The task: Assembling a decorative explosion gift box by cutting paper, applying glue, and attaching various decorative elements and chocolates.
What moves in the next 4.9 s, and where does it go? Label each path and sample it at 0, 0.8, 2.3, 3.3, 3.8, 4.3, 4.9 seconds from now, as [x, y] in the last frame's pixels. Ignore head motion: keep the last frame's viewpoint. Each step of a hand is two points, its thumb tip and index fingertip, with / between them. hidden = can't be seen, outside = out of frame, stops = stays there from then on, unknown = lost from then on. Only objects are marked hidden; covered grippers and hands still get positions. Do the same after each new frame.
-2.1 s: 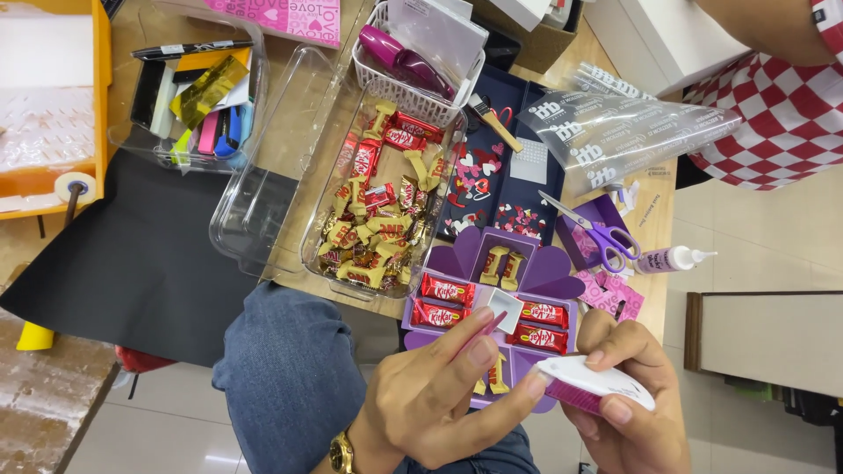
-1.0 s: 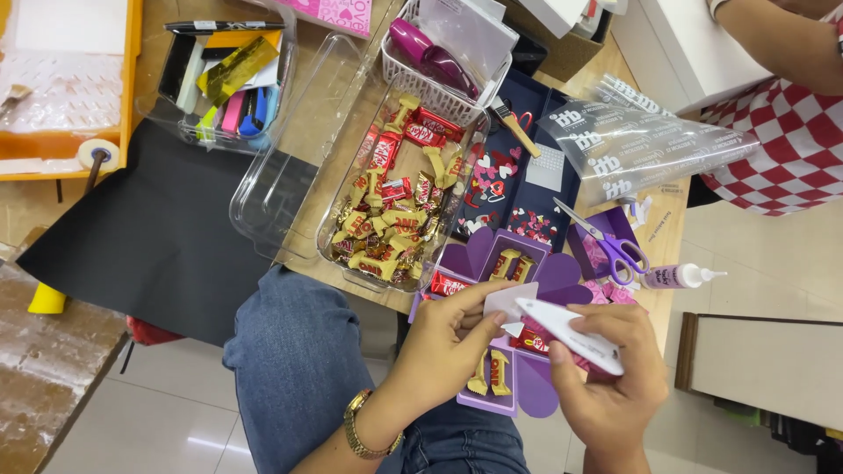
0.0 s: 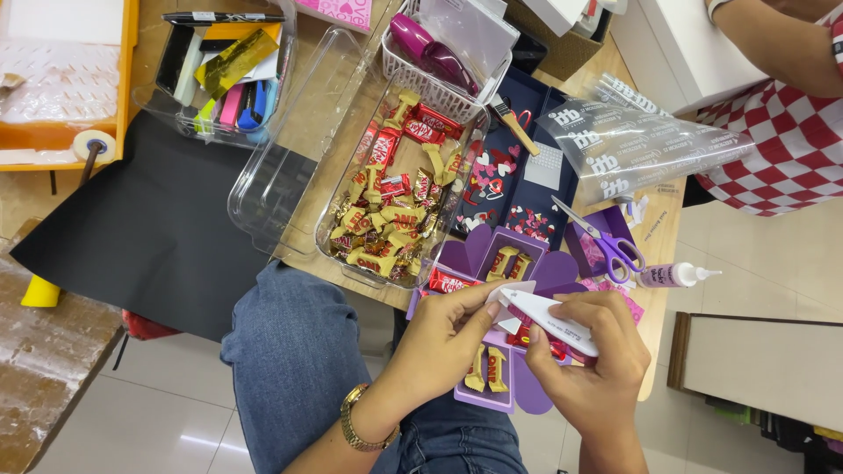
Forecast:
white and pink glue tape runner: [553, 324] [574, 315] [529, 372] [551, 321] [558, 315] [570, 312] [577, 308]
left hand: [501, 305]/[525, 282] [497, 308]/[517, 280] [491, 302]/[506, 271] stops
right hand: [533, 323]/[556, 314] [561, 314]/[578, 309] [517, 390]/[520, 288] [533, 319]/[554, 302] [543, 315]/[569, 299] [555, 314]/[579, 296] [563, 311]/[588, 291]

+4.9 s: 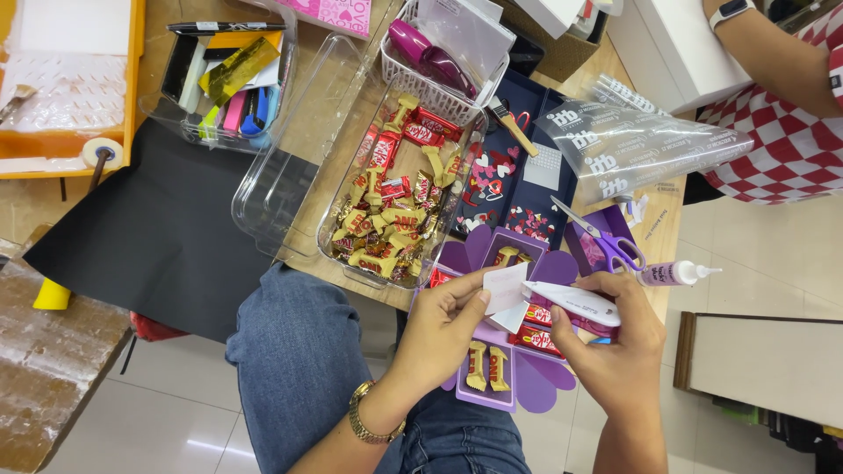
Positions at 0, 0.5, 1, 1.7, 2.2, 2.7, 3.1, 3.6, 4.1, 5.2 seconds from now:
white and pink glue tape runner: [574, 305] [604, 306] [535, 320] [598, 299] [537, 308] [560, 292] [621, 284] [719, 344] [718, 406] [649, 345]
dark pink love-print paper square: [504, 287] [502, 285] [504, 279] [497, 279] [504, 276] [499, 280] [499, 279] [485, 276] [472, 272] [494, 311]
left hand: [488, 294]/[506, 268] [484, 290]/[499, 265] [487, 290]/[500, 265] [479, 285]/[491, 258] [487, 287]/[503, 259] [484, 288]/[498, 260] [481, 283]/[492, 258] [469, 281]/[471, 258] [457, 279]/[457, 261] [480, 310]/[480, 299]
right hand: [561, 309]/[585, 289] [588, 307]/[614, 289] [519, 321]/[542, 303] [578, 298]/[604, 284] [521, 306]/[546, 290] [543, 292]/[569, 276] [610, 282]/[635, 271] [737, 326]/[696, 331] [731, 429]/[716, 394] [640, 339]/[651, 343]

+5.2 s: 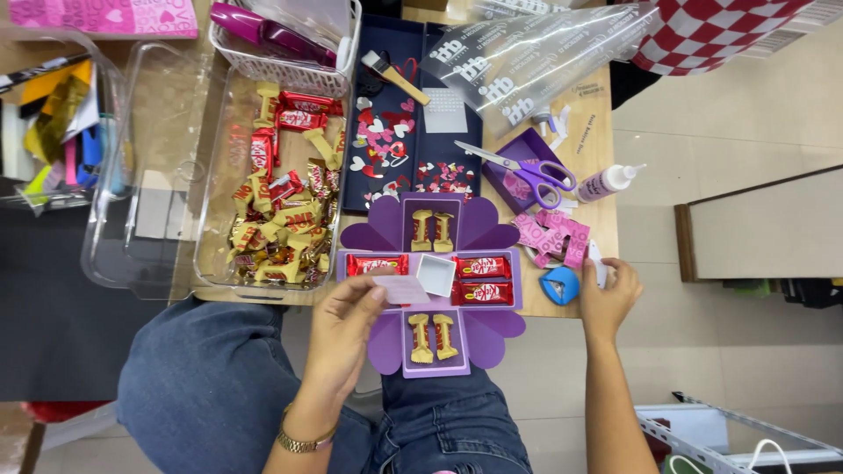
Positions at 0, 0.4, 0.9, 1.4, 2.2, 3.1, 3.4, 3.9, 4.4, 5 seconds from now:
dark pink love-print paper square: [399, 288] [447, 412] [426, 448] [536, 302] [453, 352] stops
small white paper box: [435, 275] [435, 275] [435, 275] [438, 293] [446, 340] [447, 343] [453, 340] stops
left hand: [382, 292]/[381, 280] [429, 376]/[428, 375] [409, 407]/[408, 415] [435, 305]/[456, 255] [441, 391]/[440, 314] [442, 391]/[427, 328] [444, 384]/[431, 350] [445, 384]/[436, 351] [445, 385]/[427, 335] [446, 383]/[436, 353]
right hand: [590, 261]/[601, 262] [471, 359]/[453, 363] [437, 408]/[433, 406] [563, 305]/[555, 305] [481, 336]/[485, 344] stops

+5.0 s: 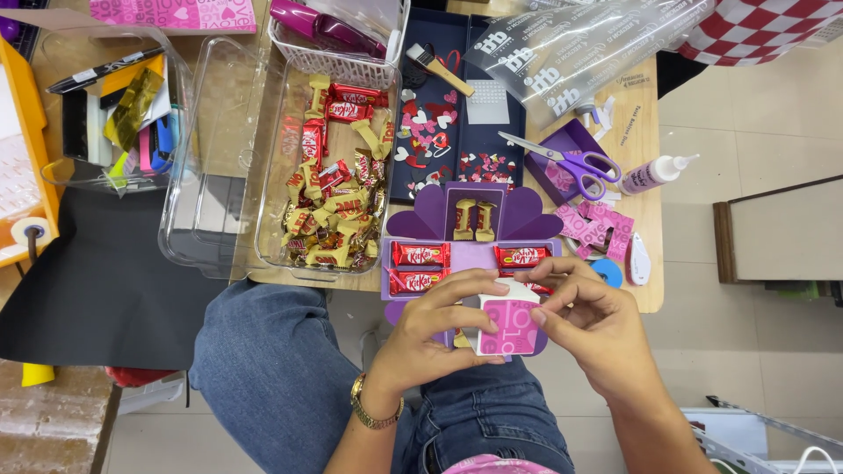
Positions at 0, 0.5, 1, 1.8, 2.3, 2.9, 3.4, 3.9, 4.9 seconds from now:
dark pink love-print paper square: [508, 328] [508, 325] [502, 313] [496, 305] [503, 307] [503, 311] [488, 303] [500, 298] [480, 328]
small white paper box: [507, 316] [507, 314] [501, 305] [493, 302] [499, 300] [495, 305] [483, 300] [499, 290] [481, 312]
left hand: [502, 359]/[494, 330] [503, 359]/[496, 328] [504, 344]/[490, 319] [503, 340]/[484, 309] [509, 334]/[492, 304] [506, 334]/[459, 300] [492, 339]/[440, 290] [479, 316]/[486, 311] [475, 316]/[474, 329]
right hand: [530, 312]/[538, 318] [531, 311]/[539, 316] [509, 320]/[515, 265] [508, 312]/[494, 261] [498, 280]/[494, 258] [511, 270]/[484, 259] [502, 314]/[483, 251] [506, 315]/[514, 261] [476, 347]/[496, 301]

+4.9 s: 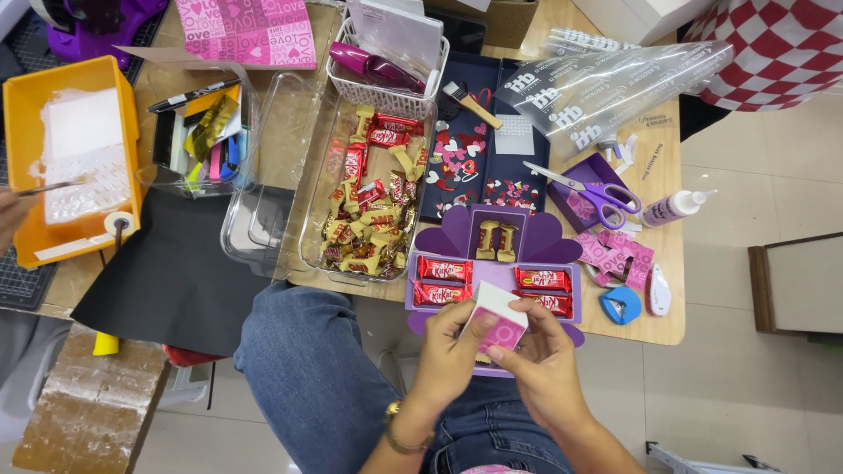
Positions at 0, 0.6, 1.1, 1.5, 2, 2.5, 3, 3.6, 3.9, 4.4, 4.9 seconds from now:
dark pink love-print paper square: [497, 332] [495, 327] hidden hidden hidden hidden [491, 291] [480, 295] [478, 298] [481, 300] [486, 290]
small white paper box: [498, 317] [504, 309] [509, 297] [499, 285] [495, 287] [497, 289] [502, 284] [496, 285] [496, 288] [499, 291] [502, 284]
purple-handled scissors: [590, 192] [590, 192] [581, 187] [634, 225] [616, 268] [614, 277] stops
light pink love-print paper square: hidden hidden hidden [588, 201] [588, 201] [588, 201] [588, 201] [588, 201] [588, 199] [593, 200] [545, 263]
left hand: [492, 318]/[490, 331] [491, 302]/[502, 306] [489, 302]/[498, 301] [480, 282]/[490, 263] [490, 309]/[488, 248] [488, 314]/[484, 251] [496, 311]/[489, 245] [496, 317]/[488, 250] [504, 315]/[495, 263] [500, 313]/[498, 268] [508, 312]/[496, 262]
right hand: [492, 351]/[513, 310] [529, 345]/[538, 301] [588, 214]/[598, 185] [634, 252]/[646, 229] [623, 286]/[633, 269] [608, 212]/[589, 184] [598, 211]/[591, 184] [597, 210]/[596, 193] [599, 210]/[588, 183] [604, 213]/[603, 201] [567, 255]/[553, 260]

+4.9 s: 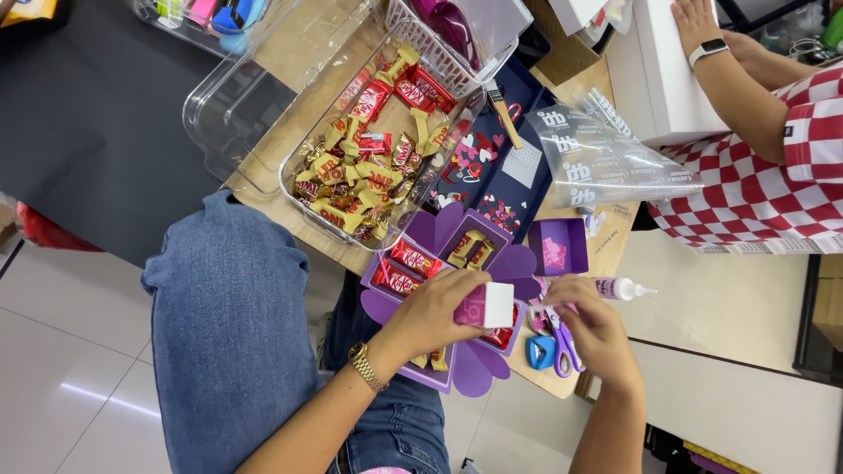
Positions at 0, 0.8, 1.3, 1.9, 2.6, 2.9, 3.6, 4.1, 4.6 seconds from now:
dark pink love-print paper square: [470, 305] [479, 319] [478, 320] [481, 323] [478, 317] hidden hidden hidden hidden
small white paper box: [489, 305] [496, 323] [497, 325] [503, 333] [502, 315] [466, 295] [474, 297] [489, 308] [421, 114]
light pink love-print paper square: [540, 304] [509, 324] [512, 330] [514, 338] [517, 317] [545, 322] [509, 332] [527, 336] [469, 154]
purple explosion box with chocolates: [452, 298] [452, 298] [452, 298] [452, 298] [452, 298] [452, 298] [458, 303] [476, 318] [415, 123]
left hand: [484, 335]/[494, 283] [501, 363]/[520, 296] [493, 344]/[519, 294] [499, 351]/[521, 312] [492, 336]/[500, 312] [457, 323]/[459, 315] [413, 300]/[413, 264] [433, 319]/[457, 304] [364, 109]/[395, 84]
right hand: [557, 304]/[544, 303] [516, 328]/[527, 306] [515, 336]/[524, 313] [516, 343]/[523, 318] [520, 316]/[529, 308] [550, 328]/[557, 325] [513, 332]/[511, 329] [539, 339]/[538, 336] [478, 158]/[480, 154]

